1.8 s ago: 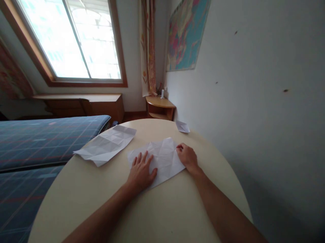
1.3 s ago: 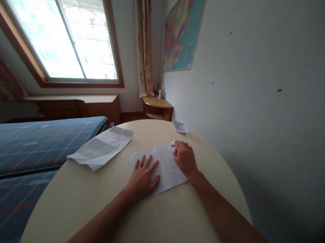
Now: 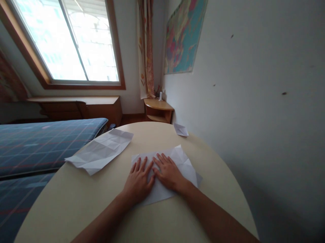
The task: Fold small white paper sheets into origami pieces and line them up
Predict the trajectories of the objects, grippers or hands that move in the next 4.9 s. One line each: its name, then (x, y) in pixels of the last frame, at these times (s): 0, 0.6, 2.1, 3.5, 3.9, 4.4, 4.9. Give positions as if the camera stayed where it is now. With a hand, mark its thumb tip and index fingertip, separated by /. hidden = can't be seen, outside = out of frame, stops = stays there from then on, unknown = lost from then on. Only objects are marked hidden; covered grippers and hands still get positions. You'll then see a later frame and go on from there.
creased white paper sheet: (161, 174) (159, 169) (158, 170) (158, 171) (157, 171) (157, 176) (151, 170)
left hand: (153, 175)/(153, 161) (151, 172)/(149, 160) (149, 172)/(147, 159) (151, 176)/(148, 160) (152, 176)/(149, 160) (149, 175)/(152, 161) (145, 169)/(142, 159)
right hand: (153, 168)/(152, 158) (153, 168)/(151, 156) (167, 157)/(172, 149) (160, 163)/(165, 151) (160, 162)/(164, 151) (160, 163)/(159, 154) (155, 170)/(160, 155)

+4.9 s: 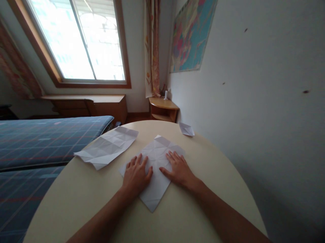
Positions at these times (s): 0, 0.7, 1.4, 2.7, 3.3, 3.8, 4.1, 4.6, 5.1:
creased white paper sheet: (156, 169) (154, 173) (159, 165) (158, 165) (161, 174) (162, 174) (163, 172) (161, 172) (162, 168)
left hand: (150, 167)/(148, 157) (149, 163)/(146, 148) (142, 152)/(140, 153) (154, 178)/(160, 177) (155, 175)/(158, 169) (157, 174)/(160, 163) (154, 171)/(155, 160) (152, 169)/(150, 158) (158, 173)/(157, 160)
right hand: (160, 168)/(166, 154) (163, 166)/(159, 162) (173, 151)/(175, 142) (171, 157)/(166, 154) (158, 178)/(154, 165) (162, 171)/(163, 157) (169, 162)/(174, 151) (165, 166)/(167, 154) (160, 170)/(159, 158)

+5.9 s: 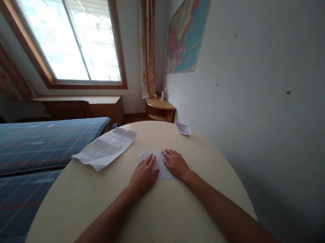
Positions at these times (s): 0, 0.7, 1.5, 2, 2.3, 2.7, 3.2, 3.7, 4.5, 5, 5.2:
creased white paper sheet: (159, 165) (155, 162) (153, 160) (153, 158) (153, 157) (153, 158) (155, 157) stops
left hand: (157, 170)/(157, 157) (147, 165)/(141, 154) (147, 166)/(145, 157) (147, 165)/(149, 160) (150, 165)/(152, 164) (155, 176)/(156, 166) (154, 171)/(156, 168) (150, 167)/(153, 161) (154, 174)/(158, 166) stops
right hand: (164, 159)/(161, 152) (158, 177)/(156, 159) (158, 186)/(151, 168) (161, 182)/(152, 170) (161, 169)/(156, 162) (158, 165)/(155, 158) (166, 157)/(162, 156) (166, 159)/(164, 156) (163, 162)/(164, 153) (158, 178)/(156, 163) (164, 169)/(161, 158)

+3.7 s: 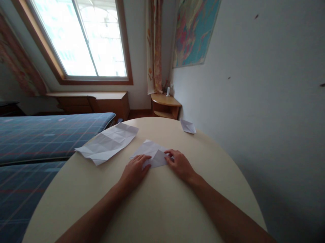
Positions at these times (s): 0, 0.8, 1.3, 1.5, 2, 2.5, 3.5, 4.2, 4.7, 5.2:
left hand: (149, 165)/(152, 159) (152, 172)/(157, 164) (152, 172)/(159, 162) (152, 172)/(158, 163) (153, 174)/(160, 165) (152, 174)/(160, 166) (150, 165)/(152, 161) (148, 162)/(151, 157) (148, 166)/(154, 156) (152, 168)/(156, 163)
right hand: (166, 157)/(164, 154) (162, 161)/(164, 151) (156, 177)/(155, 161) (163, 167)/(161, 156) (164, 163)/(167, 150) (166, 161)/(165, 151) (162, 163)/(162, 153) (160, 167)/(159, 156) (159, 167)/(160, 155) (157, 168)/(155, 158)

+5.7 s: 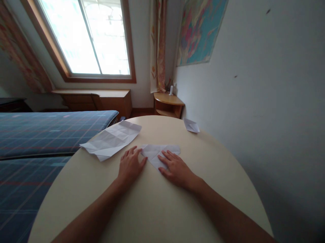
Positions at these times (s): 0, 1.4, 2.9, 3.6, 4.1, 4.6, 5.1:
left hand: (145, 157)/(142, 150) (156, 166)/(162, 163) (153, 163)/(157, 161) (156, 168)/(158, 160) (154, 160)/(154, 161) (148, 162)/(156, 156) (147, 162)/(154, 158)
right hand: (160, 169)/(158, 156) (162, 165)/(160, 156) (158, 177)/(157, 157) (160, 169)/(157, 157) (165, 157)/(164, 160) (173, 154)/(168, 150) (153, 171)/(156, 156)

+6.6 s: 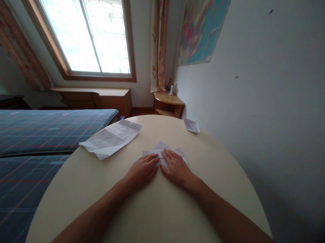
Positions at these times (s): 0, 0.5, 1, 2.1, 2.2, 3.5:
creased white paper sheet: (161, 156) (160, 155) (160, 166) (164, 166) (163, 166) (157, 161)
left hand: (156, 167)/(162, 159) (154, 161)/(154, 154) (157, 168)/(161, 163) (160, 168)/(163, 161) (157, 164)/(158, 159) (154, 165)/(159, 160)
right hand: (161, 165)/(161, 152) (164, 161)/(166, 150) (160, 164)/(158, 153) (168, 156)/(166, 148) (165, 159)/(165, 150) (170, 157)/(164, 150)

